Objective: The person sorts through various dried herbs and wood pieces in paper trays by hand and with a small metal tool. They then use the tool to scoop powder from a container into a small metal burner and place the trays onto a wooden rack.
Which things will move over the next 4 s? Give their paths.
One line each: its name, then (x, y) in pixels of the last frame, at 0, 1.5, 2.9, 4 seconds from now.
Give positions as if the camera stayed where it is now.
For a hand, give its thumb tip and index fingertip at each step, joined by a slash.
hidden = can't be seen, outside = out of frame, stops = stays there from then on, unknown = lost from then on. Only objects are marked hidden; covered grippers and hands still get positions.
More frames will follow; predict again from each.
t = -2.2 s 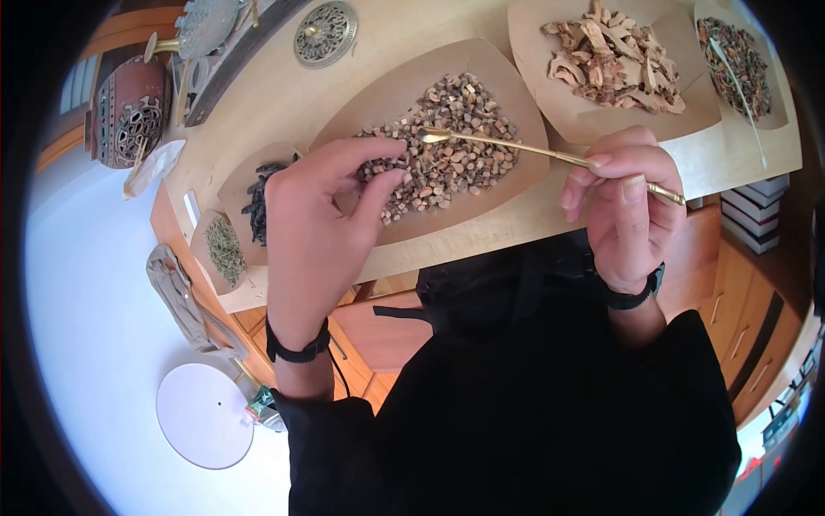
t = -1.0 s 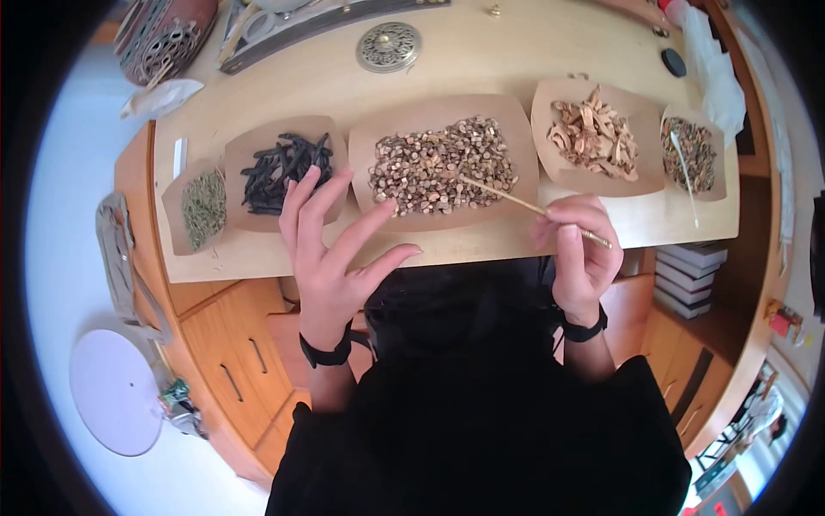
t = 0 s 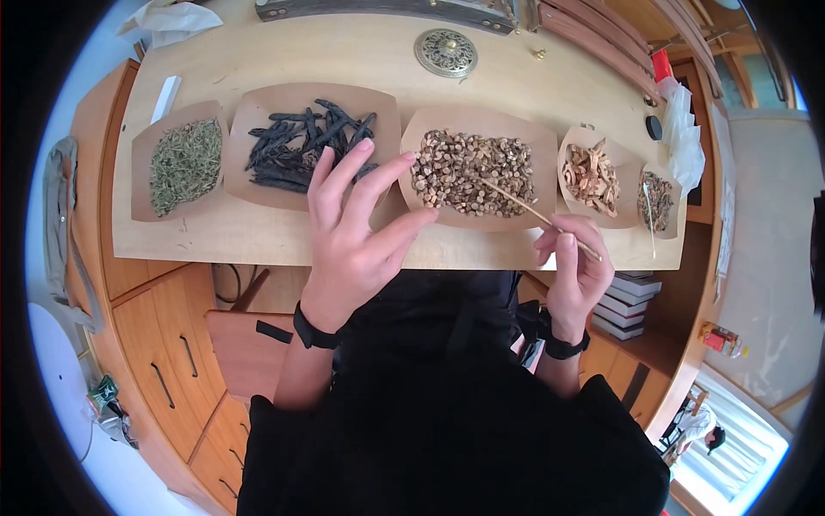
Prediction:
long thin brass spoon: (541, 217) (495, 219) (527, 209) (517, 226)
right hand: (560, 234)/(551, 218) (509, 236)/(510, 219) (539, 235)/(539, 217) (515, 235)/(514, 215)

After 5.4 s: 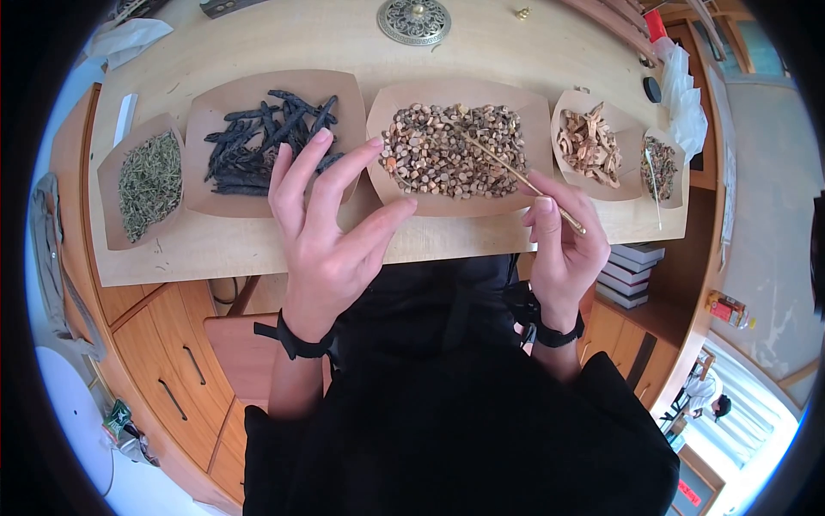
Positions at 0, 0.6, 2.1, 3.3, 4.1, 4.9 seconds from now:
long thin brass spoon: (518, 174) (553, 201) (546, 224) (571, 209) (491, 168) (502, 171)
left hand: (389, 212)/(401, 208) (387, 211)/(400, 208) (388, 209)/(402, 207) (396, 210)/(410, 206) (385, 212)/(404, 210) (391, 212)/(403, 182)
right hand: (535, 198)/(533, 175) (555, 216)/(554, 198) (573, 239)/(557, 229) (592, 229)/(584, 212) (522, 205)/(524, 185) (666, 228)/(666, 218)

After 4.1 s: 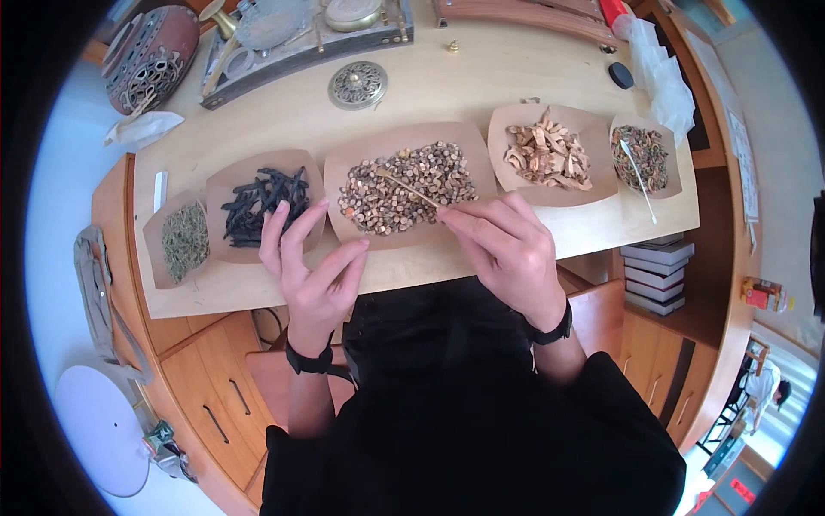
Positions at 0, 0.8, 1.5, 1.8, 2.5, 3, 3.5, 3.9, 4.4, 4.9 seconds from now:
small silver spoon: (641, 181) (641, 181) (674, 158) (697, 197) (699, 186) (710, 191) (676, 179) (665, 173) (693, 174) (673, 179)
left hand: (352, 251)/(360, 248) (357, 251)/(352, 226) (354, 252)/(354, 222) (350, 252)/(353, 220) (650, 235)/(656, 223) (636, 194)/(640, 191) (633, 193)/(635, 196) stops
right hand: (460, 228)/(448, 210) (660, 220)/(661, 209) (699, 164)/(685, 155) (719, 209)/(709, 195) (707, 198)/(703, 188) (725, 200)/(714, 189) (698, 181)/(682, 177) (692, 180)/(677, 172) (712, 189)/(701, 179) (693, 188)/(680, 178)

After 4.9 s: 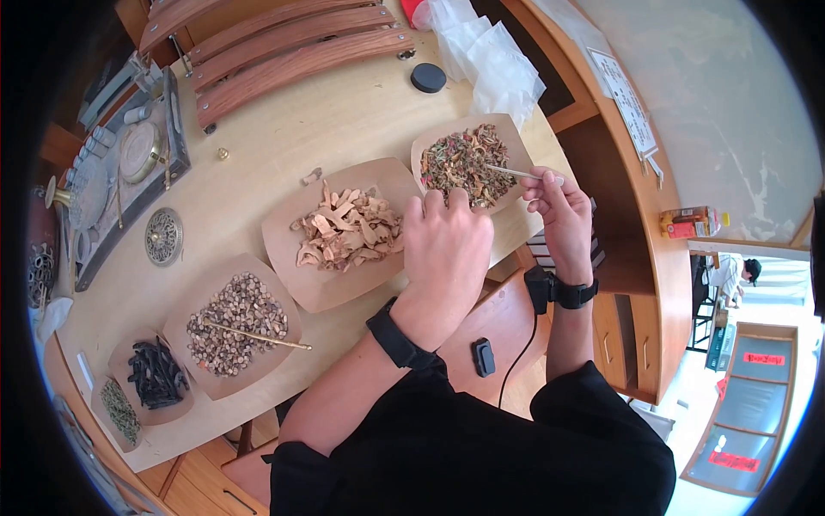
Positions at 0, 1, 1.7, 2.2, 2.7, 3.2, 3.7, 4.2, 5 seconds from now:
left hand: (464, 227)/(466, 227) (468, 226)/(467, 230) (469, 226)/(468, 229) (469, 227)/(469, 230) (481, 237)/(472, 226) (201, 427)/(208, 458) (111, 423)/(98, 422) (122, 396)/(104, 390) (119, 407)/(108, 397)
right hand: (550, 174)/(531, 168) (542, 194)/(528, 183) (543, 183)/(528, 173) (550, 182)/(538, 174) (559, 195)/(565, 177) (468, 252)/(464, 226) (465, 240)/(455, 218) (464, 242)/(444, 223) (462, 243)/(442, 227)

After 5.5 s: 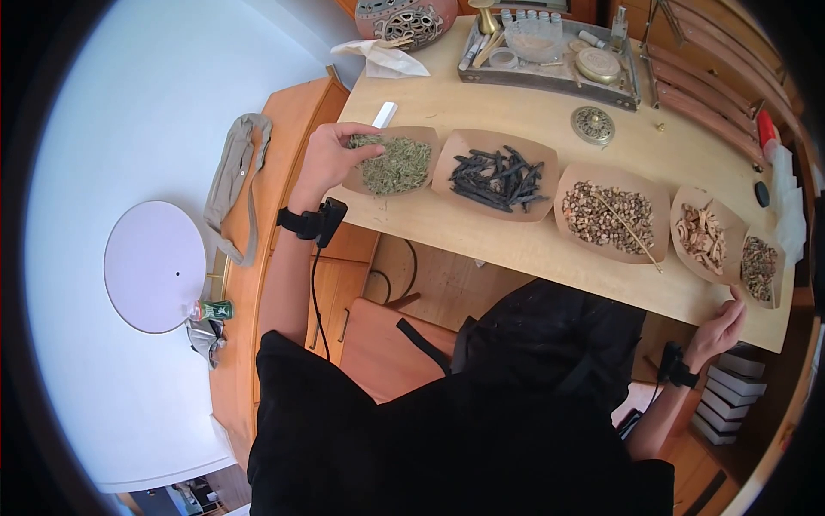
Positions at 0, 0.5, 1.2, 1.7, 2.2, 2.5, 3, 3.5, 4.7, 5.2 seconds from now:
pinch of dried green herbs: (365, 141) (364, 139) (361, 141) (371, 150) (381, 160) (375, 156) (367, 146) (367, 139) (389, 157) (379, 152)
left hand: (377, 151)/(375, 136) (375, 149)/(374, 134) (375, 146)/(378, 132) (390, 189)/(407, 149) (388, 179)/(402, 151) (385, 171)/(392, 152) (382, 156)/(386, 138) (380, 145)/(383, 128) (404, 172)/(400, 144) (393, 167)/(394, 148)

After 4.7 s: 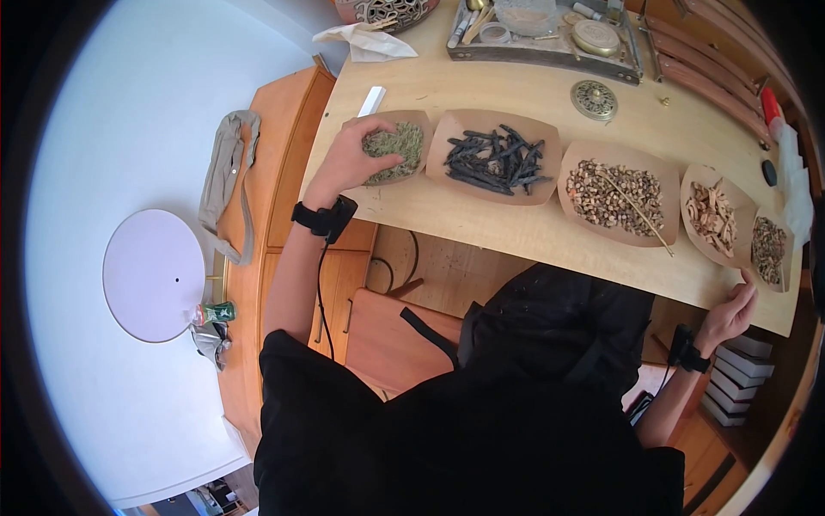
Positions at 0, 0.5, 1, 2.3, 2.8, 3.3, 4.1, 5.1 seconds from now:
pinch of dried green herbs: (379, 143) (368, 140) (356, 131) hidden hidden hidden (375, 149) (366, 143)
left hand: (396, 158)/(390, 130) (384, 154)/(384, 134) (371, 142)/(370, 124) (363, 132)/(367, 125) (362, 136)/(361, 134) (370, 179)/(394, 133) (377, 168)/(393, 132) (367, 157)/(378, 138)

